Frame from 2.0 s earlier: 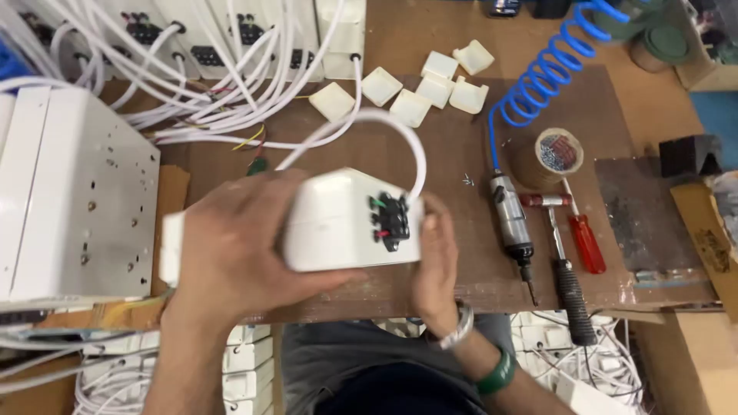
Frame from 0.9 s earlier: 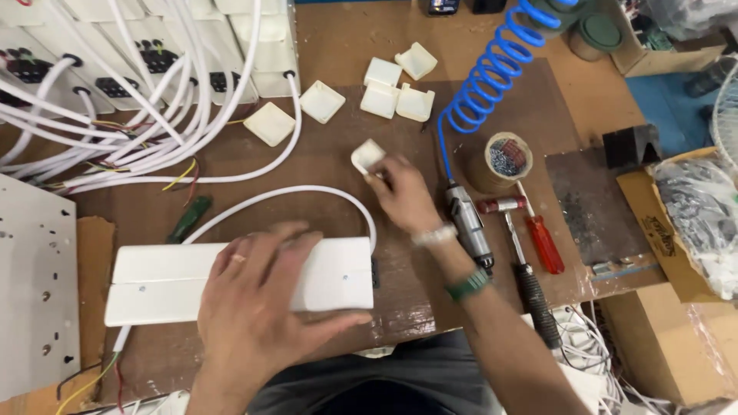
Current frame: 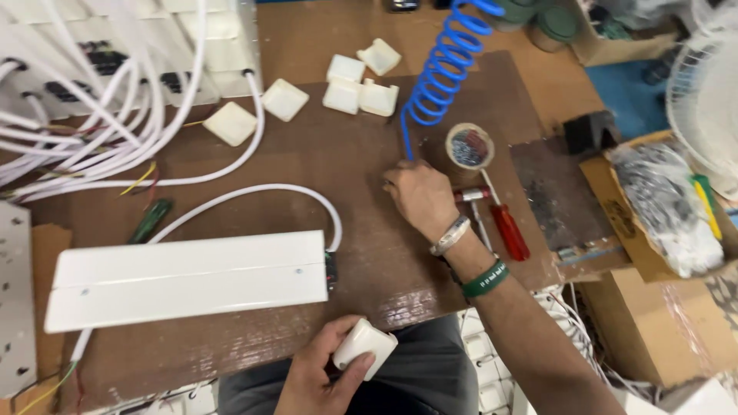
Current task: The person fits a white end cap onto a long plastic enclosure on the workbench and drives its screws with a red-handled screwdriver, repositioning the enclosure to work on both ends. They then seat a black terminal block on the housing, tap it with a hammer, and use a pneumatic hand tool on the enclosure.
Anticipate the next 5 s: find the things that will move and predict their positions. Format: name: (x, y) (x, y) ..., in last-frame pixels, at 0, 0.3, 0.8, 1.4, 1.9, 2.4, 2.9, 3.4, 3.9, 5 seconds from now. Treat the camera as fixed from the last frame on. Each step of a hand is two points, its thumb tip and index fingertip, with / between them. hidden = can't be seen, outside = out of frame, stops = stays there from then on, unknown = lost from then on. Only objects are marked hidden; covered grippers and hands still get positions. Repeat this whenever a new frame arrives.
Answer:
white square end cap: (366, 348) (364, 334) (375, 270) (375, 270) (375, 270) (379, 269) (384, 268) (387, 268) (404, 247) (370, 256)
red-handled screwdriver: (504, 217) (504, 217) (504, 217) (504, 217) (551, 267) (477, 315) (480, 313) (496, 307) (504, 312) (495, 310)
small metal screw: hidden hidden (408, 309) (412, 328) (405, 286) (398, 246) (402, 248) (440, 227) (443, 218) (439, 220)
left hand: (367, 363)/(361, 324) (368, 347)/(367, 309) (403, 323)/(406, 300) (406, 338)/(406, 330) (396, 262)/(404, 255) (388, 241)/(396, 245) (397, 245)/(400, 242) (397, 284)/(367, 234) (386, 244)/(395, 249) (371, 290)/(391, 265)
right hand: (393, 187)/(394, 183) (389, 183)/(393, 182) (413, 313)/(415, 298) (505, 255)/(518, 245) (555, 274)/(516, 278) (481, 335)/(478, 331) (483, 335)/(486, 322) (505, 318)/(488, 327) (515, 325)/(499, 335) (505, 323)/(489, 326)

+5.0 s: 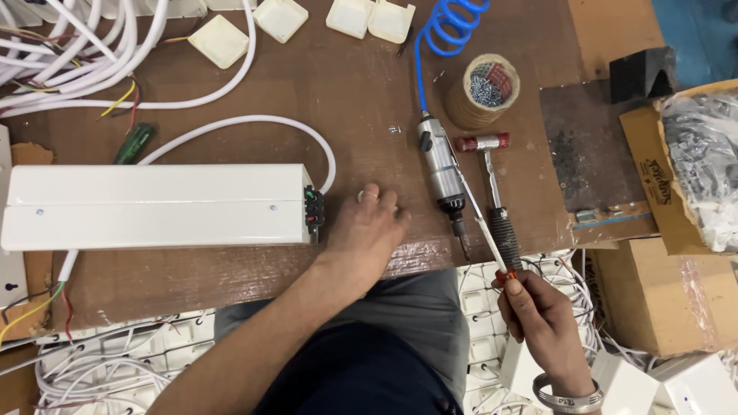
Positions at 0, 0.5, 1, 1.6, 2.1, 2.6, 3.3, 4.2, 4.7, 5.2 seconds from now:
white square end cap: (369, 202) (411, 199) (420, 184) (430, 199) (394, 197) (383, 188) (369, 176) (367, 169) (365, 180) (341, 223)
red-handled screwdriver: (504, 272) (501, 272) (518, 274) (517, 272) (485, 267) (476, 257) (471, 241) (468, 238) (475, 247) (468, 257)
small metal screw: (455, 166) (442, 174) (429, 182) (426, 188) hidden hidden hidden hidden (370, 172) (349, 208)
left hand: (371, 236)/(396, 211) (403, 218)/(392, 199) (409, 213)/(400, 176) (420, 229)/(416, 198) (398, 282)/(374, 227) (444, 395)/(435, 393) unknown
right hand: (512, 285)/(495, 285) (508, 289)/(495, 293) (519, 296)/(519, 280) (518, 292)/(521, 275) (487, 285)/(488, 267) (477, 276)/(476, 257) (474, 261)/(474, 244) (472, 258)/(473, 241) (479, 267)/(476, 252) (479, 277)/(470, 260)

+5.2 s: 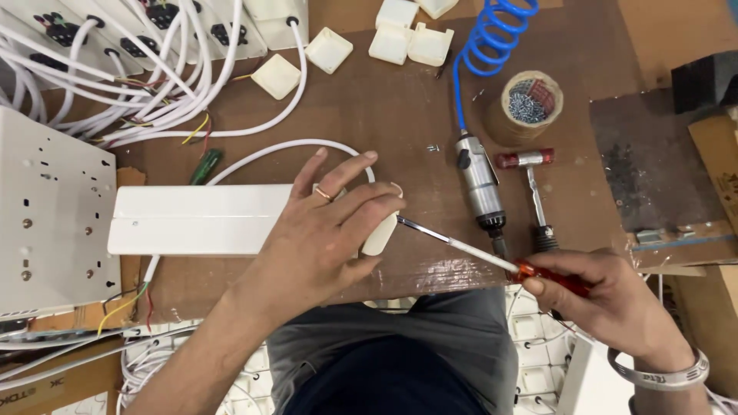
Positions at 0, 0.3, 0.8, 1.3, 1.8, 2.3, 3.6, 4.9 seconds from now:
long white enclosure with cable: (239, 220) (229, 222) (221, 227) (219, 227) (219, 230) (225, 235) (207, 222) (204, 218)
white square end cap: (382, 227) (364, 224) (347, 229) (345, 229) (347, 229) (346, 232) (330, 235) (325, 236)
red-handled screwdriver: (518, 270) (506, 246) (481, 219) (475, 219) (478, 216) (484, 211) (469, 222) (466, 221)
small metal screw: (398, 218) (385, 207) (364, 212) (360, 210) (368, 213) hidden hidden hidden
left hand: (368, 262)/(398, 203) (361, 261)/(371, 166) (351, 257)/(355, 164) (348, 255)/(355, 165) (343, 260)/(334, 193) (349, 256)/(339, 200) (337, 256)/(325, 204) (324, 259)/(316, 210)
right hand: (531, 291)/(522, 274) (520, 269)/(511, 248) (498, 240)/(486, 216) (491, 237)/(481, 218) (493, 234)/(488, 207) (502, 230)/(494, 203) (481, 246)/(476, 215) (477, 241)/(470, 213)

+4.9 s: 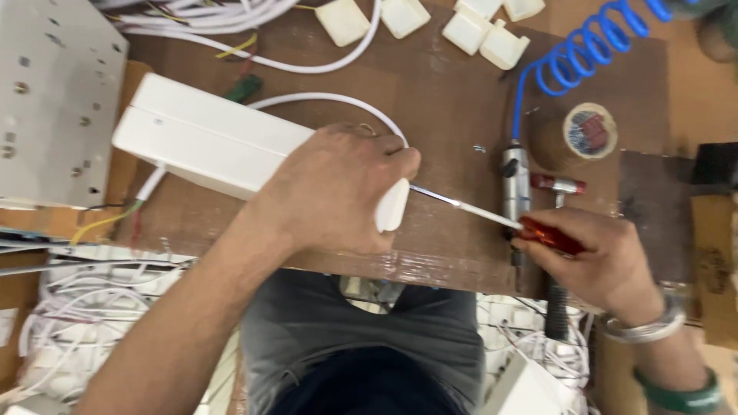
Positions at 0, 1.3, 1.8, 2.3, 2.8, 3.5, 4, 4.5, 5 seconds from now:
long white enclosure with cable: (256, 148) (270, 157) (264, 162) (242, 148) (212, 146) (241, 143) (251, 151) (284, 163) (254, 150)
white square end cap: (393, 204) (398, 204) (386, 204) (365, 182) (363, 177) (381, 178) (384, 184) (388, 190) (391, 195)
red-handled screwdriver: (519, 227) (520, 239) (509, 241) (493, 206) (490, 206) (507, 202) (544, 220) (581, 225) (539, 212)
left hand: (384, 227)/(393, 174) (410, 244)/(414, 164) (192, 103)/(154, 79) (263, 133)/(198, 73) (371, 174)/(348, 120) (388, 175)/(364, 124) (395, 191)/(380, 132) (401, 200)/(374, 135) (394, 211)/(374, 143)
right hand: (524, 249)/(526, 221) (527, 262)/(525, 221) (515, 261)/(535, 234) (500, 228)/(494, 204) (501, 211)/(483, 214) (516, 221)/(516, 197) (556, 239)/(547, 215) (590, 238)/(583, 222) (549, 238)/(550, 207)

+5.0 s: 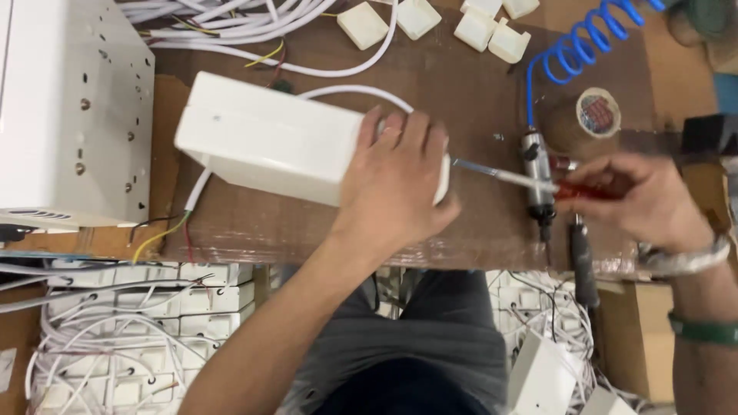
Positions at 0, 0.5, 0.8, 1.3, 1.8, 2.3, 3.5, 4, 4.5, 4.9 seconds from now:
long white enclosure with cable: (306, 144) (309, 122) (283, 101) (267, 86) (306, 78) (307, 73) (301, 76) (295, 89) (299, 81) (301, 83)
white square end cap: (442, 179) (421, 179) (407, 149) (390, 140) (405, 140) (405, 138) (410, 137) (408, 141) (404, 138) (403, 138)
red-handled screwdriver: (556, 189) (507, 235) (503, 196) (482, 191) (478, 196) (475, 198) (483, 194) (484, 193) (479, 190) (480, 181)
left hand: (443, 194)/(425, 130) (434, 184)/(421, 130) (422, 158)/(405, 97) (394, 156)/(391, 92) (416, 135)/(414, 92) (419, 127)/(417, 89) (417, 139)/(413, 91) stops
right hand: (567, 211)/(565, 184) (530, 240)/(518, 228) (523, 218)/(515, 198) (496, 209)/(504, 198) (517, 205)/(514, 201) (509, 207)/(514, 193) (517, 189)/(508, 201) (516, 184)/(506, 204) (516, 187)/(507, 206) (517, 180)/(511, 196)

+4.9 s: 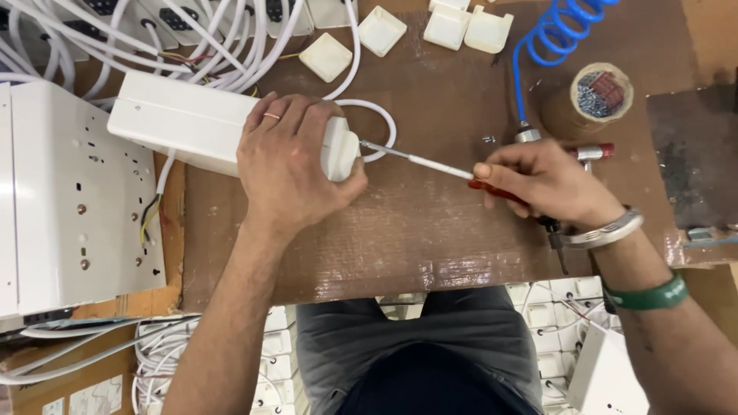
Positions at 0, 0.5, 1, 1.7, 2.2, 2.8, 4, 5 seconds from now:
red-handled screwdriver: (474, 178) (491, 195) (489, 178) (465, 195) (465, 195) (465, 195) (465, 201) (463, 270)
small metal screw: hidden hidden hidden hidden hidden hidden (392, 267) (348, 238)
left hand: (352, 152)/(335, 111) (352, 172)/(341, 112) (352, 183)/(348, 110) (354, 174)/(353, 109) (350, 179)/(344, 116) (348, 289)/(329, 245) (394, 269)/(393, 255) (343, 242)/(339, 221)
right hand: (484, 175)/(485, 192) (495, 217)/(491, 204) (498, 204)/(496, 178) (512, 178)/(517, 159) (500, 143)/(498, 145) (497, 142)/(501, 139) (468, 229)/(476, 213) (467, 298)/(471, 269)

